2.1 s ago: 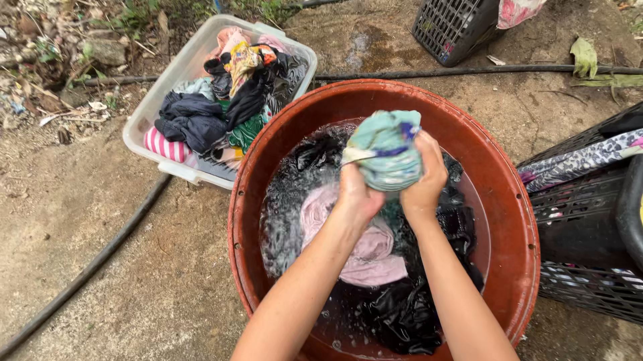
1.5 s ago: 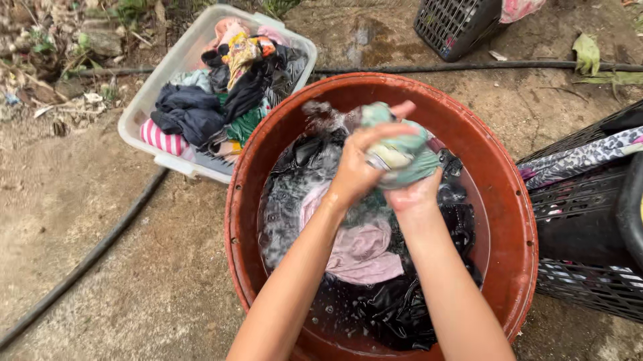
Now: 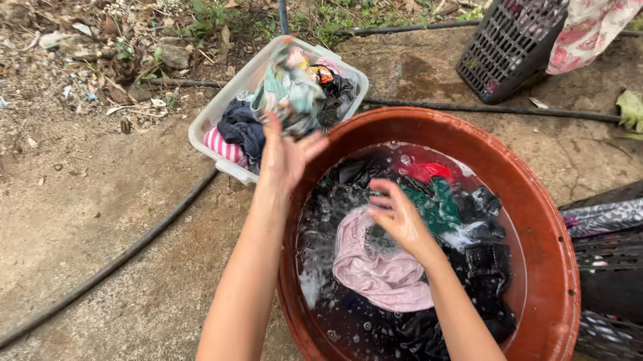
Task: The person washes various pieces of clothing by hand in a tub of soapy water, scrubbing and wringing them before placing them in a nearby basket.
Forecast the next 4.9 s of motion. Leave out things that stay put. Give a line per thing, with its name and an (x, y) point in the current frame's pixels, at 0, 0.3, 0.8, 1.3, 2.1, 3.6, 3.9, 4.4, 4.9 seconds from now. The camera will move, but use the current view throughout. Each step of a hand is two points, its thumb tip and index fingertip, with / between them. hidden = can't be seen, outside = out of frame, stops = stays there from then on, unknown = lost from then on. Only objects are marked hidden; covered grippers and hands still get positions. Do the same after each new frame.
mint green patterned garment: (288, 94) (270, 118) stops
pale pink garment: (374, 267) (370, 264) (367, 244) (399, 209) (424, 183) (418, 216) (321, 147) (247, 140) (235, 146)
left hand: (269, 115)/(286, 116) (355, 179)/(355, 168) (358, 244)/(362, 227) (388, 231)/(375, 200) (392, 168)/(405, 162) (417, 223)/(417, 220) (293, 124)/(299, 124) (265, 165)/(252, 144) (277, 173)/(268, 151)
right hand: (368, 212)/(371, 184) (364, 262)/(378, 214) (383, 257)/(395, 237) (418, 205)/(423, 197) (440, 192)/(451, 178) (415, 206)/(405, 197) (349, 168)/(370, 130) (284, 183)/(285, 152) (278, 176)/(281, 154)

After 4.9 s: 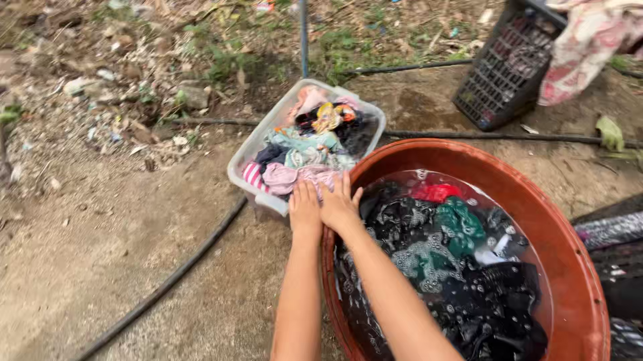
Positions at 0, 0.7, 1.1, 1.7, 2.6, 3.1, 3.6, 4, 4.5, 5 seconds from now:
pale pink garment: (301, 178) (293, 186) (300, 186) (312, 194) stops
green and black garment: (457, 226) (457, 226) (457, 226) (455, 231) (554, 249) (472, 222) (411, 235) (443, 248) (522, 213) (460, 203)
left hand: (316, 199)/(307, 179) (310, 210)/(302, 191) (315, 213)/(310, 205) (435, 243)/(427, 221) (611, 257)/(594, 248) (455, 175)/(434, 188) (408, 258)/(411, 229) (449, 263)/(425, 217) (445, 214)/(418, 199) (452, 181)/(478, 178)
right hand: (321, 202)/(321, 182) (315, 209)/(314, 191) (317, 211)/(321, 192) (448, 281)/(458, 256) (493, 229)/(496, 214) (498, 246)/(516, 235) (439, 277)/(435, 252) (472, 237)/(468, 231) outside (432, 230)/(428, 218)

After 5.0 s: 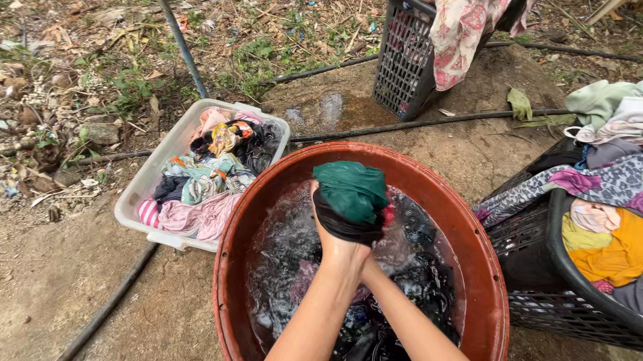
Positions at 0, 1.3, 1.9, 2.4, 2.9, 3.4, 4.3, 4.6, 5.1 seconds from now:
green and black garment: (350, 201) (364, 264) (282, 190) (207, 181) (215, 180) stops
red garment: (388, 214) (388, 214) (388, 214) (388, 214) (388, 214) (365, 228) (371, 193) (338, 208) (350, 237)
left hand: (316, 183)/(337, 177) (346, 277)/(369, 280) (243, 189)/(249, 178) (235, 189)/(200, 181) (351, 263)/(350, 240) (375, 258)/(344, 220) (346, 212)/(340, 197) (320, 198)/(333, 187) (350, 221)/(355, 218)
right hand: (338, 230)/(338, 218) (356, 227)/(355, 241) (327, 186)/(323, 188) (311, 194)/(313, 183) (374, 265)/(368, 244) (381, 210)/(387, 205) (382, 185)/(386, 167) (348, 213)/(344, 199) (341, 216)/(334, 229)

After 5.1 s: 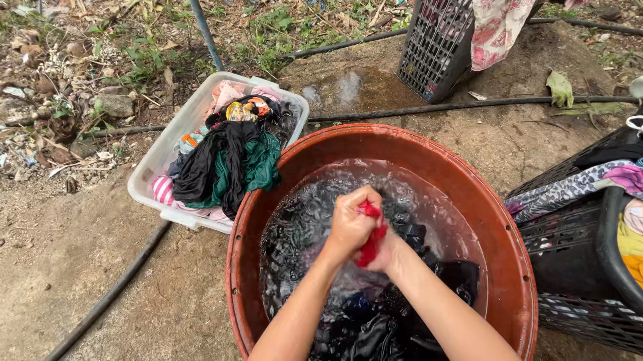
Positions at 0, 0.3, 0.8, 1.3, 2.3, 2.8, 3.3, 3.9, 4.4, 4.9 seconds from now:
green and black garment: (227, 163) (227, 163) (227, 163) (243, 150) (240, 160) stops
red garment: (370, 233) (332, 213) (187, 148) (191, 165) (182, 175) stops
mauve purple garment: (328, 269) (328, 269) (328, 269) (348, 270) (370, 271) (377, 246) (452, 137) (361, 237) (365, 212) (385, 210)
light blue garment: hidden hidden hidden hidden hidden (366, 265) (385, 182) (352, 261) (362, 241) (355, 222)
left hand: (368, 215)/(375, 212) (318, 200)/(311, 185) (214, 157)/(172, 136) (229, 191)/(226, 175) (333, 240)/(330, 216) (342, 237)/(333, 220) (330, 210)/(358, 210) (388, 250)/(390, 252) (347, 201)/(347, 202) (343, 235)/(342, 217)
right hand: (357, 208)/(349, 222) (346, 212)/(334, 202) (245, 180)/(234, 150) (248, 195)/(249, 183) (342, 286)/(339, 260) (370, 253)/(371, 236) (412, 175)/(437, 132) (376, 228)/(366, 216) (384, 210)/(377, 210) (373, 247)/(380, 222)

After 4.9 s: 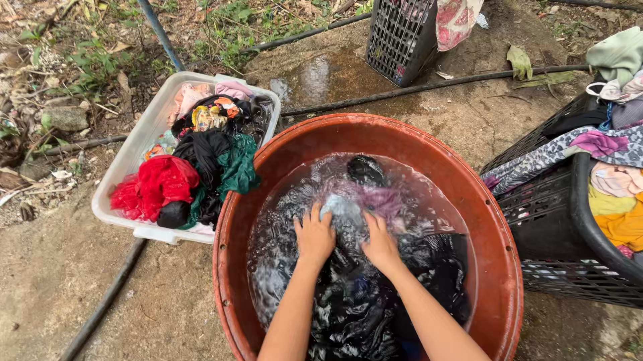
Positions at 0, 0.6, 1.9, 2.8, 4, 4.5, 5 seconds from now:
mauve purple garment: (372, 201) (369, 185) (352, 224) (206, 158) stops
light blue garment: (344, 216) hidden (317, 213) (317, 213) (341, 212) (347, 220) (341, 214)
left hand: (333, 230)/(329, 212) (331, 191)/(331, 180) (350, 207)/(357, 209) (202, 190)/(200, 177) (323, 203)/(329, 211) (410, 223)/(402, 233) (321, 216)/(309, 201)
right hand: (363, 239)/(368, 213) (404, 170)/(410, 152) (341, 211)/(347, 217) (227, 223)/(221, 205) (351, 213)/(346, 201) (386, 206)/(366, 205) (370, 219)/(376, 209)

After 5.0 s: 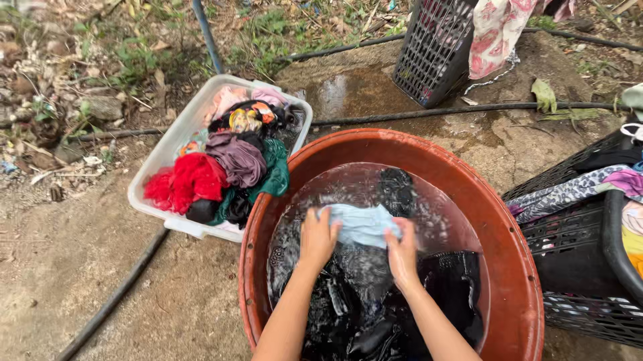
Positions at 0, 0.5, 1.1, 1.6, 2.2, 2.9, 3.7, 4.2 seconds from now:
light blue garment: (360, 224) (360, 241) (412, 228) (435, 221) (416, 232) (422, 229) (255, 157) (296, 145)
black garment: hidden hidden hidden hidden (339, 282) (339, 282) (339, 282) (323, 278)
left hand: (338, 224)/(327, 207) (344, 263)/(339, 230) (388, 227)/(386, 214) (417, 198)/(428, 195) (412, 209)/(428, 202) (409, 213)/(419, 216) (237, 174)/(261, 163) (335, 260)/(322, 239)
right hand: (386, 232)/(393, 222) (366, 255)/(371, 240) (452, 220)/(444, 205) (455, 214)/(434, 201) (416, 217)/(436, 210) (460, 216)/(440, 236) (383, 232)/(370, 232) (342, 315)/(340, 267)

